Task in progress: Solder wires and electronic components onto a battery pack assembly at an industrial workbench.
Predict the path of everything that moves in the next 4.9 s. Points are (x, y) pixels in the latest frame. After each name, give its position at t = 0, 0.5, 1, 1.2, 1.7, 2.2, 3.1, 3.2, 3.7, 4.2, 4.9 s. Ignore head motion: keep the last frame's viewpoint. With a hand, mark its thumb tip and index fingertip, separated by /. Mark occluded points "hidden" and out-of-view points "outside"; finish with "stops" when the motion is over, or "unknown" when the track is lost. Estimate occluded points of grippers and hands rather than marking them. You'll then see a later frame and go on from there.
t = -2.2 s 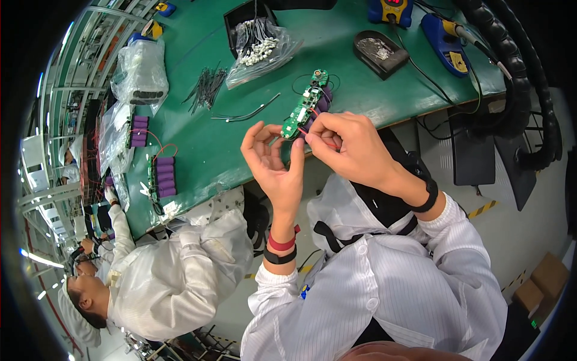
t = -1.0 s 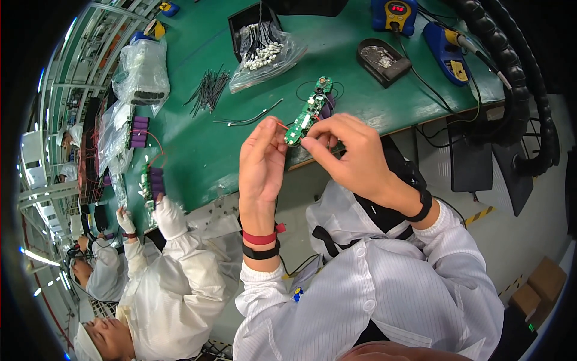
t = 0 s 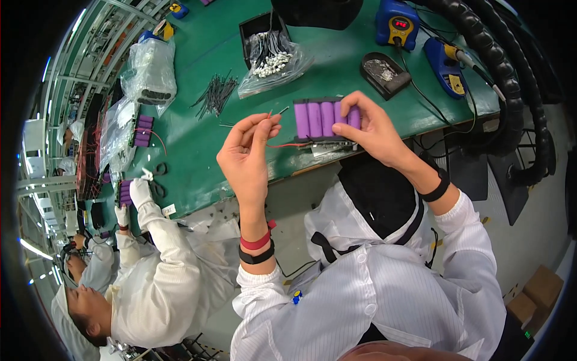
purple battery pack with green circuit board: (326, 121) (342, 117) stops
soldering iron with gray and black handle: (469, 61) (469, 61) (469, 61) (469, 61) (473, 64) (491, 93) (356, 149) (355, 149) (348, 152) (350, 151) (362, 143)
left hand: (266, 120)/(266, 112) (295, 126)/(294, 122) (296, 123)/(294, 119) (297, 123)/(294, 118) (297, 124)/(296, 117) (301, 120)/(299, 113) stops
right hand: (334, 130)/(339, 116) (350, 123)/(355, 81) (355, 127)/(353, 88) (418, 96)/(415, 76) (469, 60)/(467, 52) (492, 104)/(494, 90) (350, 149)/(354, 129) (349, 149)/(354, 130) (347, 152)/(348, 132) (349, 152)/(350, 131) (356, 149)/(359, 126)

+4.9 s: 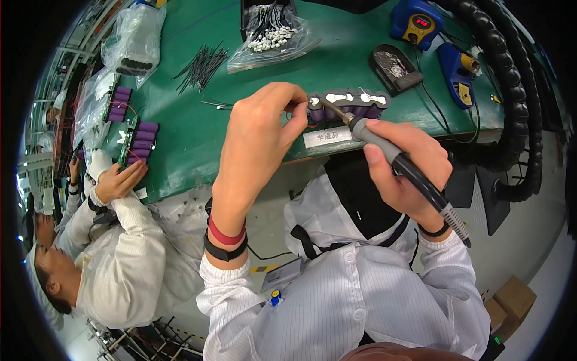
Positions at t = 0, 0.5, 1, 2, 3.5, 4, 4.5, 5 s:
purple battery pack with green circuit board: (347, 105) (347, 105) (347, 105) (345, 101) (163, 97) (162, 108) (155, 113) (155, 113)
purple battery pack with green circuit board: (141, 143) (141, 143) (141, 143) (141, 143) (154, 131) (133, 179) (177, 180) (350, 102)
soldering iron with gray and black handle: (388, 150) (454, 118) (497, 106) hidden hidden hidden hidden (494, 86)
left hand: (301, 106)/(301, 98) (297, 107)/(298, 97) (296, 106)/(296, 98) (319, 120)/(288, 65) (149, 143)/(140, 140) (131, 201)/(114, 203) (164, 203)/(140, 186) (321, 122)/(315, 94)
right hand: (364, 149)/(373, 125) (434, 113)/(439, 96) (492, 99)/(491, 91) (358, 107)/(363, 96) (160, 94)/(167, 85) (152, 108)/(161, 95) (216, 233)/(174, 176) (364, 138)/(381, 109)

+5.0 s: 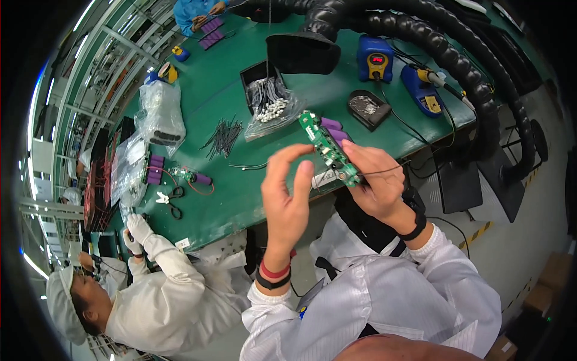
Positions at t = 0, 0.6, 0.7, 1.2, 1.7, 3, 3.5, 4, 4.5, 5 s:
purple battery pack with green circuit board: (330, 147) (305, 154) (303, 158) (314, 159) (318, 134) (331, 155) stops
left hand: (312, 166)/(305, 148) (284, 157)/(283, 154) (280, 161)/(278, 156) (296, 172)/(293, 150) (254, 151)/(283, 142) (309, 172)/(304, 158) (309, 172)/(305, 158) (309, 173)/(304, 159) (309, 174)/(305, 160) (263, 161)/(265, 152)
right hand: (347, 170)/(346, 146) (309, 188)/(303, 165) (309, 186)/(301, 165) (320, 165)/(319, 143) (332, 142)/(335, 122) (320, 204)/(306, 200) (323, 177)/(324, 174) (325, 174)/(325, 173) (325, 174)/(324, 171) (334, 173)/(333, 169)

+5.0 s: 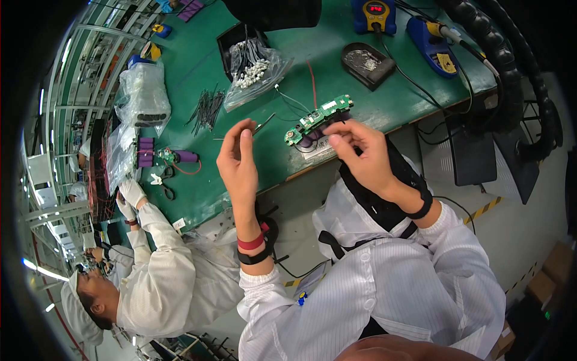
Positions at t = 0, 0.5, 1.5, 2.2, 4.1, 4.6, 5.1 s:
soldering iron with gray and black handle: (459, 40) (459, 40) (481, 63) (382, 155) (344, 150) (342, 148) (433, 119)
solder wire in black sleeve: hidden hidden (199, 60) (214, 94) (235, 90) (230, 94) (210, 91)
left hand: (246, 131)/(249, 120) (255, 120)/(249, 110) (234, 88)/(237, 76) (289, 152)/(292, 140) (299, 140)/(302, 132) (287, 141)/(290, 130) (275, 177)/(292, 161)
right hand: (329, 140)/(328, 135) (471, 77)/(470, 74) (484, 65)/(479, 55) (391, 176)/(398, 150) (362, 167)/(358, 148) (368, 171)/(367, 150) (447, 136)/(449, 112)

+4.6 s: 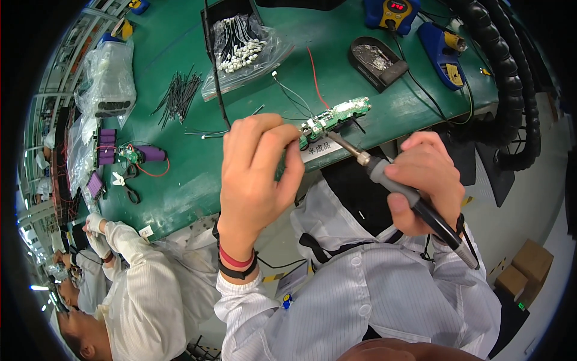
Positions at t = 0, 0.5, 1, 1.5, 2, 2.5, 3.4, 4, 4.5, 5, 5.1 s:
soldering iron with gray and black handle: (395, 183) (468, 151) (438, 107) (491, 83) (475, 61) stops
solder wire in black sleeve: (216, 79) (187, 75) (202, 56) (207, 40) (193, 71) (213, 71) (214, 71) (230, 59) stops
left hand: (285, 145)/(294, 133) (263, 185)/(287, 168) (270, 183)/(309, 169) (290, 173)/(305, 159) (289, 179)/(295, 165) (306, 166)/(313, 155) (266, 166)/(266, 155) (278, 156)/(283, 145) (279, 157)/(288, 140) (281, 155)/(289, 136) (282, 154)/(289, 135)
right hand: (386, 192)/(391, 169) (464, 159)/(469, 135) (424, 99)/(422, 85) (483, 75)/(479, 66) (443, 92)/(442, 81) (323, 157)/(324, 148) (322, 145)/(323, 143) (320, 141)/(322, 139) (317, 140)/(318, 142) (321, 139)/(321, 136) (321, 139)/(322, 136)

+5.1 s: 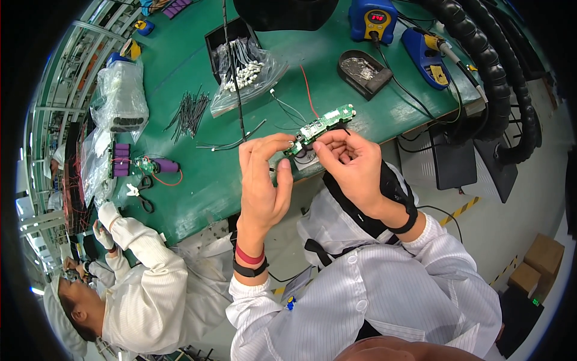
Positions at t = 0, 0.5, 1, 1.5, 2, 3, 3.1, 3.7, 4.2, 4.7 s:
soldering iron with gray and black handle: (453, 57) (453, 57) (453, 57) (453, 57) (453, 57) (453, 57) (453, 57) (478, 88) (406, 185) (406, 185)
solder wire in black sleeve: (234, 81) (237, 83) (239, 83) (238, 83) (228, 82) (243, 52) (243, 52) (243, 76) stops
left hand: (283, 161)/(287, 143) (296, 155)/(289, 139) (297, 156)/(290, 140) (297, 156)/(291, 138) (296, 158)/(287, 135) (320, 168)/(323, 164) (318, 167)/(321, 163) (324, 164)/(325, 159) stops
right hand: (317, 146)/(318, 144) (314, 147)/(317, 142) (316, 145)/(318, 141) (313, 145)/(317, 140) (318, 149)/(321, 145) (369, 149)/(363, 149) (379, 139)/(372, 140) (474, 84)/(476, 79) (395, 195)/(404, 179) (393, 191)/(402, 174)

